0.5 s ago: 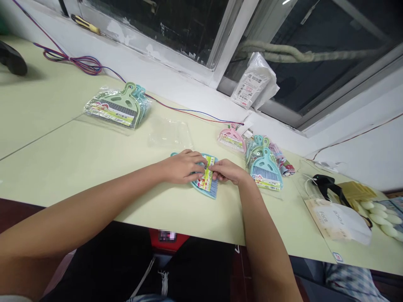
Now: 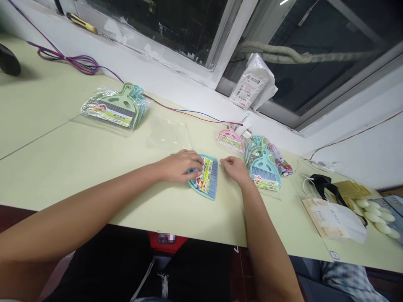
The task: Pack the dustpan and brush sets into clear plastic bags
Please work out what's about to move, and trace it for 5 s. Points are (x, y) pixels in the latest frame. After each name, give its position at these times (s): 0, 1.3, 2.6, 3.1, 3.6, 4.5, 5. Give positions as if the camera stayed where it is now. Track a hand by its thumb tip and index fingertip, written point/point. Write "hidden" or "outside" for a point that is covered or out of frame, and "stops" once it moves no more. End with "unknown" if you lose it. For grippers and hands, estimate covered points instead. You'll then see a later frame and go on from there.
light blue dustpan and brush set: (203, 175) (201, 161) (210, 159) (204, 159) (200, 161) (195, 159) (199, 156)
clear plastic bag: (169, 134) (169, 134) (176, 141) (176, 143) (180, 147) (183, 152) (187, 152)
left hand: (201, 175)/(204, 175) (190, 148)/(182, 154) (177, 150)/(172, 153) (186, 153)/(182, 156) (190, 154)/(186, 157) (168, 138)/(165, 146) (174, 136)/(172, 144)
right hand: (221, 159)/(223, 165) (215, 160)/(213, 162) (225, 159)/(224, 160) (220, 158)/(218, 158) (213, 159)/(212, 159) stops

